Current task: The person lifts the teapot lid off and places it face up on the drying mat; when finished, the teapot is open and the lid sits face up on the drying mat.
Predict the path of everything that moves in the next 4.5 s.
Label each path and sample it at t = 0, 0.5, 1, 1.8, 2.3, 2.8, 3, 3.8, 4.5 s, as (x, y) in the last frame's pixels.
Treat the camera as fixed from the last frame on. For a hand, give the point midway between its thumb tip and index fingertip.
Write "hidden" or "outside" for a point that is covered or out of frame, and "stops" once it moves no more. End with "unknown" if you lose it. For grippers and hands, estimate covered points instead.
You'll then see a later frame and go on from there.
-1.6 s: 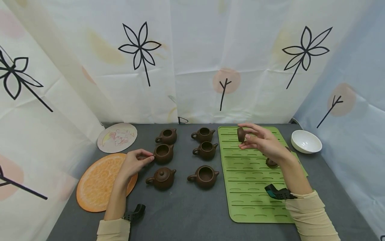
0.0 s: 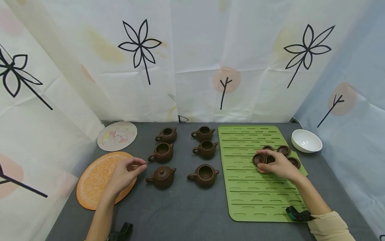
small round brown clay teapot lid: (162, 173) (162, 173) (162, 173) (162, 173) (162, 173) (162, 174) (163, 172) (198, 154) (245, 139)
left hand: (145, 166) (148, 176) stops
right hand: (258, 159) (260, 155) (232, 154) (173, 168) (159, 173) (159, 175) (161, 172) (199, 156) (245, 133)

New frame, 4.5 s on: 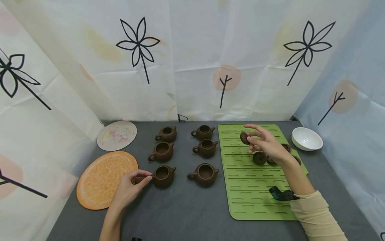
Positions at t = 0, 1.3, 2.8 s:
small round brown clay teapot lid: (245, 138) (237, 166) (256, 143)
right hand: (245, 132) (238, 157) (253, 144)

